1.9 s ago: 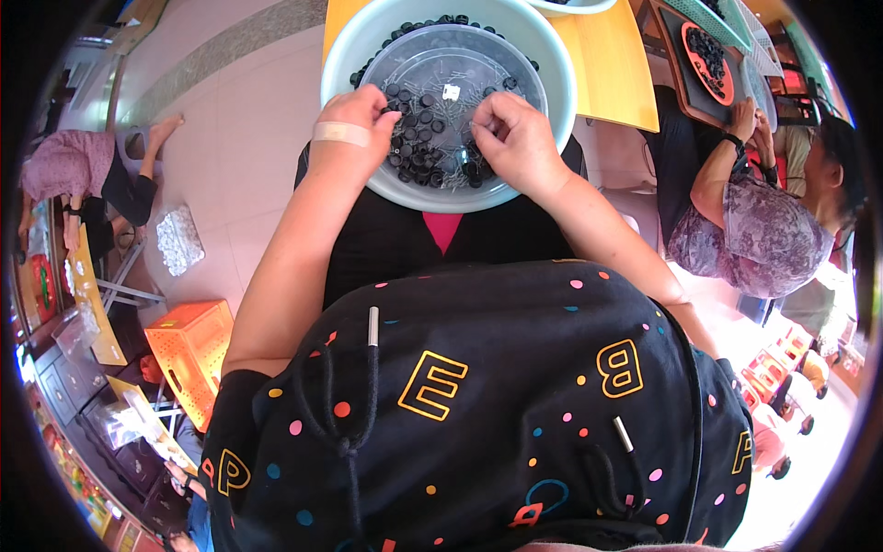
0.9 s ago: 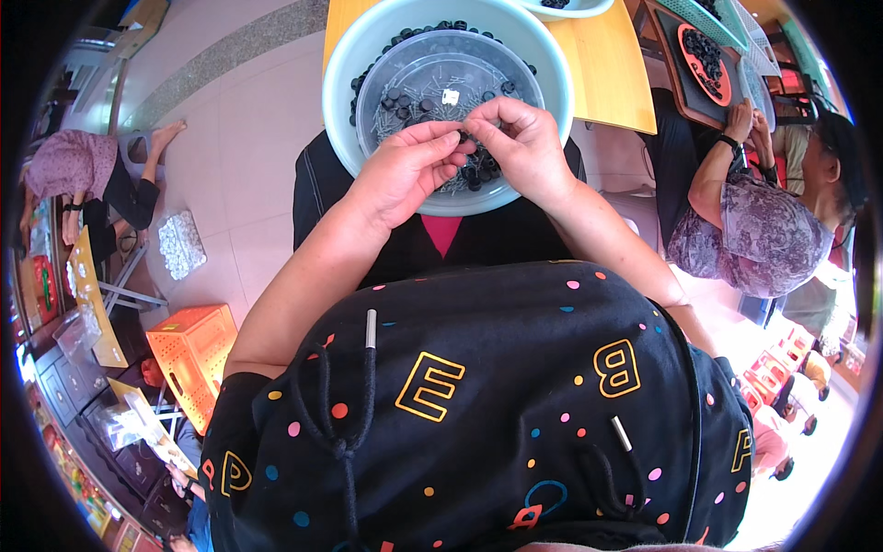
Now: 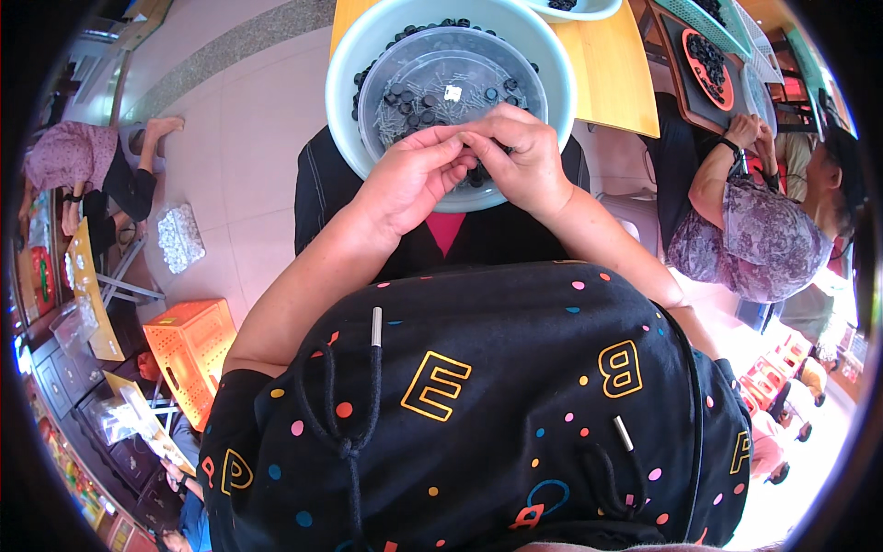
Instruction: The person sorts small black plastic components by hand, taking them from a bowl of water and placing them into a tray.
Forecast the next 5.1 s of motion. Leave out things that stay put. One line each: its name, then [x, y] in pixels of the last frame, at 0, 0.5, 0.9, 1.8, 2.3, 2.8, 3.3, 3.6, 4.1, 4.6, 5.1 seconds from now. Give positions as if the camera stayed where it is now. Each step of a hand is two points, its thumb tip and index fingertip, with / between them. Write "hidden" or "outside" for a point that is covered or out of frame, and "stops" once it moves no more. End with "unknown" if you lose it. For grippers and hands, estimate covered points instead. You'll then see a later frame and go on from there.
small black plastic wheel: [474, 129] [482, 122] [491, 109] [481, 112] [482, 110] [478, 114] [474, 121] [474, 121] [474, 122] [478, 122] [481, 130]
round black plastic cap: hidden hidden hidden [439, 113] [440, 108] [457, 109] [466, 117] [466, 120] [472, 120] [476, 122] [479, 130]
left hand: [457, 134]/[475, 130] [446, 117]/[448, 110] [434, 94]/[435, 84] [436, 94]/[449, 104] [436, 88]/[448, 110] [443, 98]/[462, 95] [453, 107]/[471, 102] [453, 110]/[475, 105] [457, 109]/[481, 110] [463, 112]/[485, 112] [469, 122]/[487, 123]
right hand: [474, 135]/[468, 128] [486, 128]/[480, 105] [492, 114]/[493, 99] [485, 119]/[486, 107] [487, 118]/[487, 107] [483, 122]/[488, 108] [480, 126]/[486, 112] [474, 126]/[481, 104] [473, 134]/[467, 99] [474, 134]/[468, 102] [475, 139]/[466, 111]

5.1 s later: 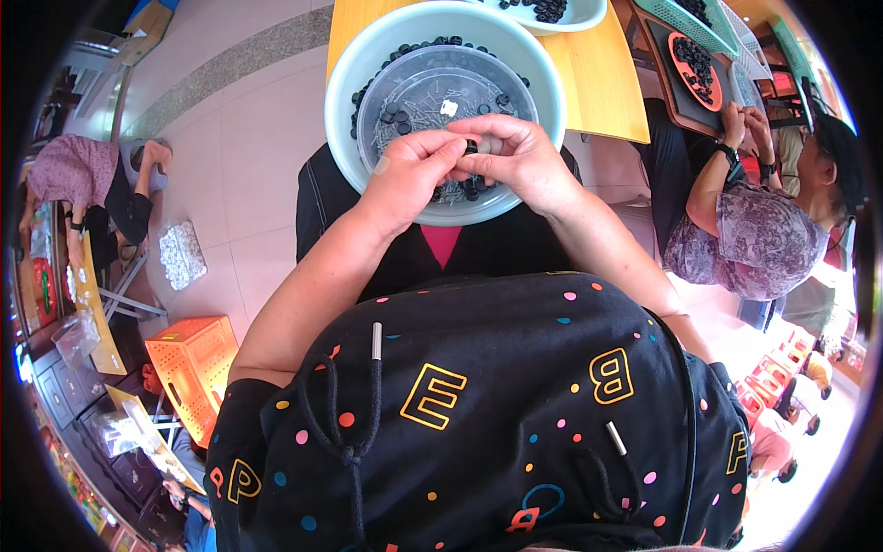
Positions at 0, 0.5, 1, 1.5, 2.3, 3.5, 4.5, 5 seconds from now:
small black plastic wheel: hidden hidden hidden hidden hidden [452, 133] [433, 123] [399, 108]
left hand: [461, 139]/[478, 139] [464, 152]/[478, 161] [455, 149]/[476, 153] [450, 146]/[469, 139] [409, 153]/[409, 144] [453, 138]/[462, 124] [436, 128]/[445, 119] [398, 109]/[408, 100]
right hand: [466, 155]/[457, 129] [462, 169]/[453, 145] [462, 166]/[451, 144] [467, 155]/[464, 140] [468, 162]/[461, 152] [468, 120]/[464, 119] [489, 124]/[475, 117] [467, 162]/[460, 157]

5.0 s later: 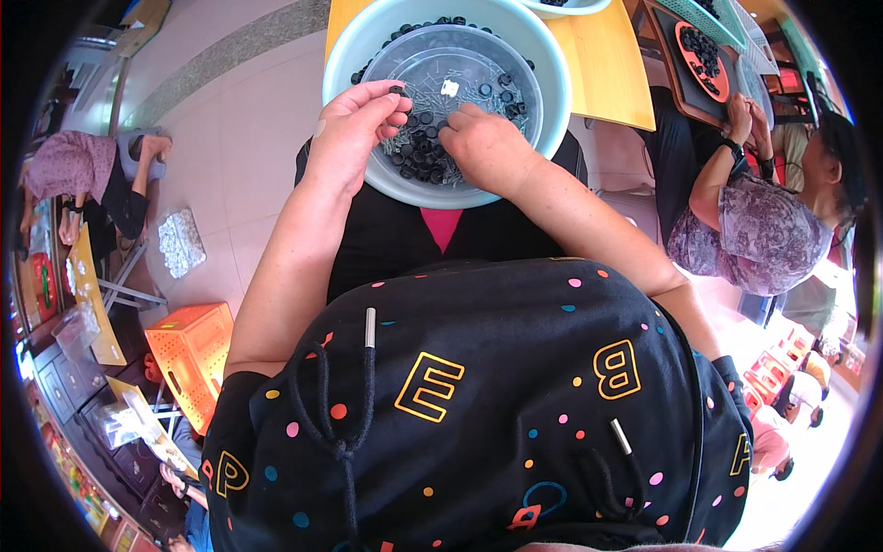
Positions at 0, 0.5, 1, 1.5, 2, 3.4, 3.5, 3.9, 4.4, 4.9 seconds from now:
small black plastic wheel: [397, 91] [438, 124] [447, 127] [451, 126] hidden [469, 98] [470, 101] [469, 100] [462, 111] [462, 110]
left hand: [396, 92]/[407, 84] [438, 124]/[444, 111] [450, 130]/[456, 118] [452, 127]/[460, 120] [454, 125]/[462, 117] [429, 90]/[453, 85] [430, 93]/[452, 86] [455, 117]/[454, 92] [453, 121]/[459, 90] [435, 97]/[449, 82]
right hand: [467, 146]/[460, 141] [459, 108]/[454, 104] [458, 111]/[457, 110] [459, 113]/[459, 112] [457, 117]/[458, 116] [474, 101]/[470, 87] [477, 105]/[472, 91] [478, 105]/[473, 88] [473, 116]/[471, 102] [474, 115]/[470, 101]

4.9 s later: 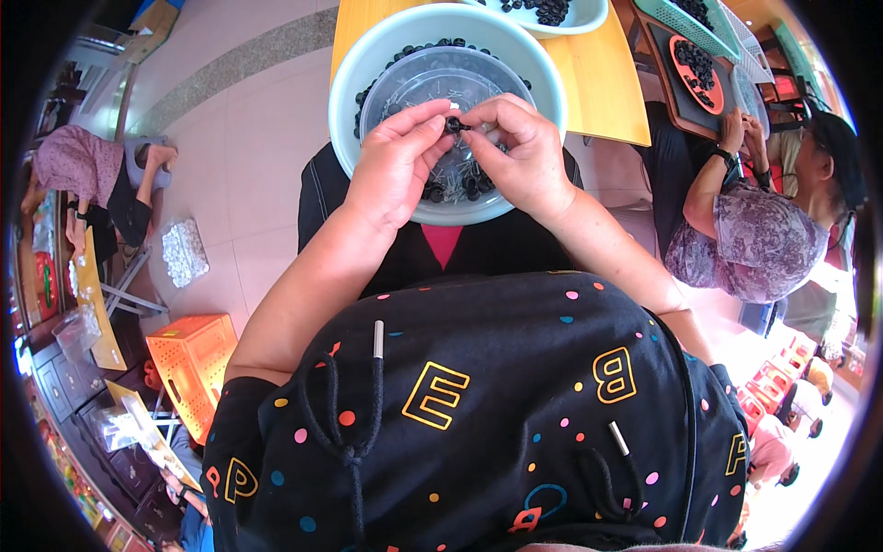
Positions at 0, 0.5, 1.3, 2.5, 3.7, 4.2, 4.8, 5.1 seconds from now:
small black plastic wheel: [465, 127] [464, 128] [462, 126] [459, 135] [460, 131] [457, 136] [457, 140] [453, 145]
round black plastic cap: [453, 126] [453, 127] [453, 126] [450, 131] hidden [454, 137] [456, 140] [452, 145]
right hand: [477, 132]/[472, 118] [472, 135]/[477, 119] [470, 131]/[471, 117] [469, 140]/[468, 125] [469, 138]/[466, 121] [459, 146]/[452, 112] [461, 150]/[455, 122] [457, 152]/[452, 126]

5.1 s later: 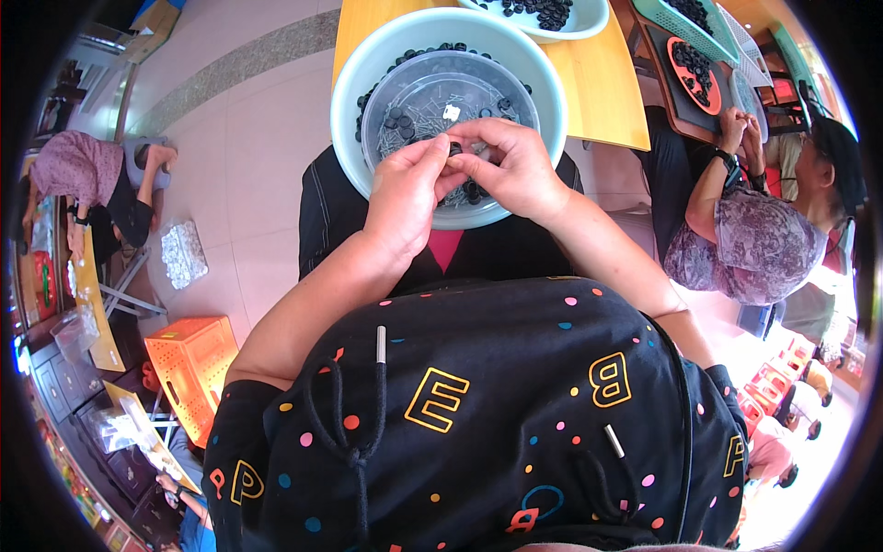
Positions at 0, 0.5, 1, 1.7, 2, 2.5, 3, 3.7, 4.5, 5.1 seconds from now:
small black plastic wheel: hidden hidden hidden hidden hidden hidden hidden [390, 137] [416, 139] [442, 140]
left hand: [445, 136]/[467, 137] [440, 143]/[461, 138] [385, 141]/[384, 129] [394, 145]/[398, 134] [378, 144]/[379, 134] [417, 181]/[419, 170] [400, 137]/[406, 132] [387, 118]/[400, 124] [425, 148]/[423, 128] [438, 131]/[431, 124]
right hand: [461, 156]/[456, 130] [461, 155]/[458, 134] [518, 51]/[517, 41] [506, 122]/[499, 106] [552, 115]/[547, 105] [546, 126]/[541, 116] [478, 194]/[482, 194] [485, 183]/[482, 176] [483, 140]/[488, 142] [510, 114]/[507, 109]

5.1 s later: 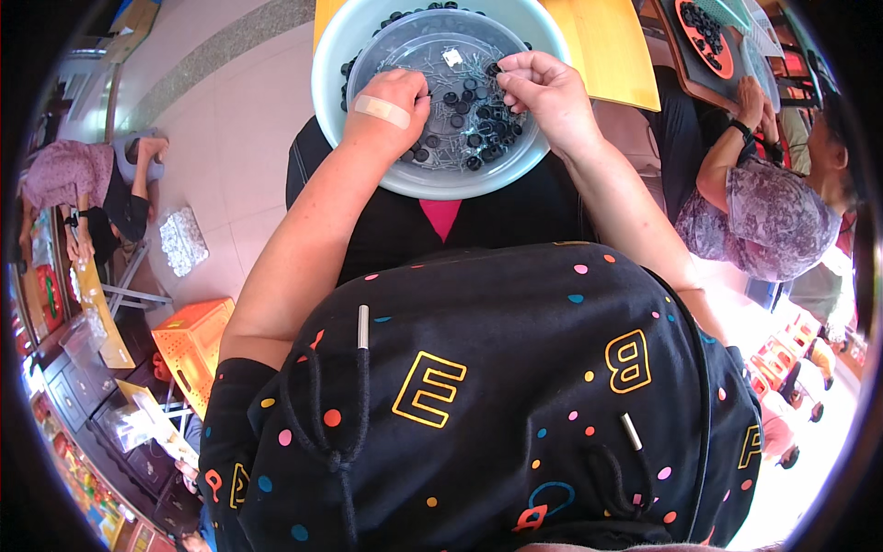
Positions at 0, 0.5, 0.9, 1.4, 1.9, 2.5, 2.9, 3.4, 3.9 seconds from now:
small black plastic wheel: [433, 103] [458, 103] [464, 106] [466, 104] [468, 102] [478, 87] [475, 90] [469, 98] [471, 100]
round black plastic cap: hidden hidden hidden hidden hidden [401, 85] [440, 90] [458, 94] [461, 96]
left hand: [429, 94]/[421, 87] [452, 100]/[459, 90] [459, 105]/[468, 91] [463, 109]/[473, 99] [439, 91]/[441, 85] [411, 82]/[406, 70] [427, 79]/[442, 74] [447, 84]/[459, 76] [447, 90]/[460, 78]
right hand: [505, 73]/[502, 68] [481, 96]/[477, 93] [482, 99]/[482, 96] [477, 115]/[470, 103] [478, 112]/[469, 90] [482, 92]/[479, 78] [479, 95]/[481, 83] [475, 103]/[478, 86] [477, 105]/[483, 91]

